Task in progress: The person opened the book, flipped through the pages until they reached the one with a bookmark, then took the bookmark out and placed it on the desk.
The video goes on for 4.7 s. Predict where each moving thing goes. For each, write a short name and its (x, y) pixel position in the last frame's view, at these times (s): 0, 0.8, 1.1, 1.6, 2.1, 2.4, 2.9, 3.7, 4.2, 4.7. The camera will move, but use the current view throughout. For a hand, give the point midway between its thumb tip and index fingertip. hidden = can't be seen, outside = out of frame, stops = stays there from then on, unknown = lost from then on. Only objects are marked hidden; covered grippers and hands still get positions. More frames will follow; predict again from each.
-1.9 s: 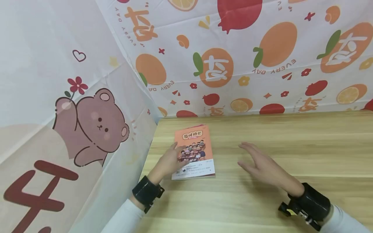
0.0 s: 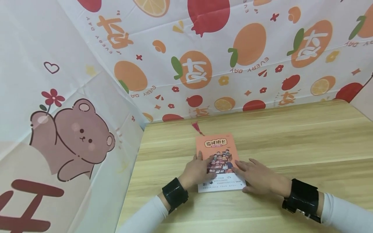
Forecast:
orange paperback book: (219, 162) (224, 166) (224, 166) (224, 165) (224, 164) (223, 164) (221, 164) (205, 165) stops
left hand: (205, 166) (209, 175) (208, 184) (208, 183) (208, 182) (212, 181) (207, 168) (186, 182) stops
right hand: (228, 181) (236, 186) (235, 186) (235, 185) (235, 185) (231, 184) (219, 162) (228, 184) stops

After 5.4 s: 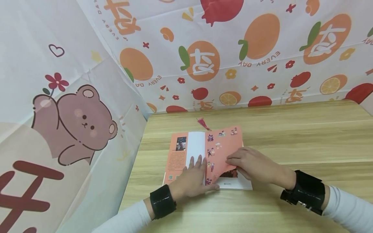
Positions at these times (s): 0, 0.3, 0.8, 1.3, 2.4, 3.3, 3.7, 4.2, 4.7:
left hand: (203, 173) (199, 170) (193, 156) (193, 175) (195, 172) (197, 172) (203, 177) (198, 167) (194, 167)
right hand: (222, 167) (216, 162) (222, 165) (227, 178) (228, 178) (229, 177) (223, 164) (220, 159) (227, 175)

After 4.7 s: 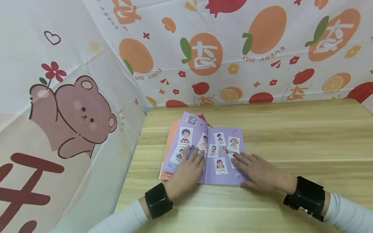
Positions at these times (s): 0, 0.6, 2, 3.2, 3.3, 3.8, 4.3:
left hand: (193, 164) (198, 161) (199, 163) (195, 155) (194, 156) (181, 156) (192, 162)
right hand: (226, 172) (227, 174) (228, 170) (222, 164) (222, 167) (225, 173) (225, 174)

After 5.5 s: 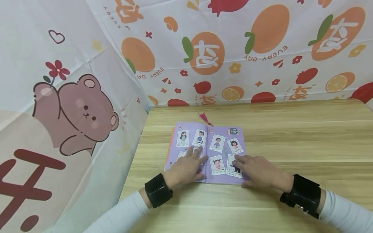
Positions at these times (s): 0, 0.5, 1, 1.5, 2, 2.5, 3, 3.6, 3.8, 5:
left hand: (198, 168) (203, 167) (205, 168) (196, 155) (188, 145) (191, 159) (194, 167) (199, 169) stops
right hand: (227, 175) (227, 172) (219, 163) (220, 149) (224, 170) (224, 175) (227, 171) (232, 167) (235, 169) (232, 175)

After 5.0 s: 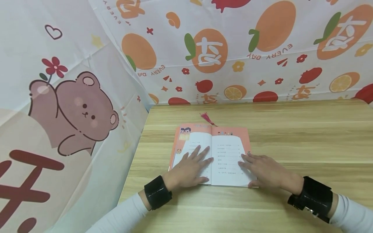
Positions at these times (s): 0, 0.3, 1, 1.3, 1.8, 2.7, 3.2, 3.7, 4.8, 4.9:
left hand: (202, 170) (203, 170) (206, 166) (197, 152) (198, 164) (202, 168) (202, 168) (206, 164) (196, 162) (198, 165)
right hand: (234, 176) (236, 174) (223, 158) (227, 166) (229, 174) (232, 176) (231, 172) (215, 162) (229, 177) (229, 177)

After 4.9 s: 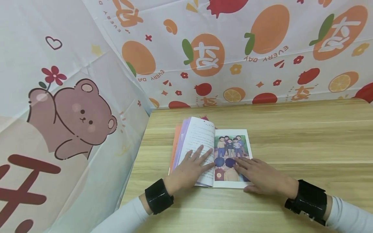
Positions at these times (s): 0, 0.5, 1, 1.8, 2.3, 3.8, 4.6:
left hand: (198, 168) (201, 169) (200, 170) (201, 171) (208, 172) (199, 170) (200, 170)
right hand: (229, 179) (232, 178) (233, 177) (232, 170) (216, 160) (231, 178) (231, 177)

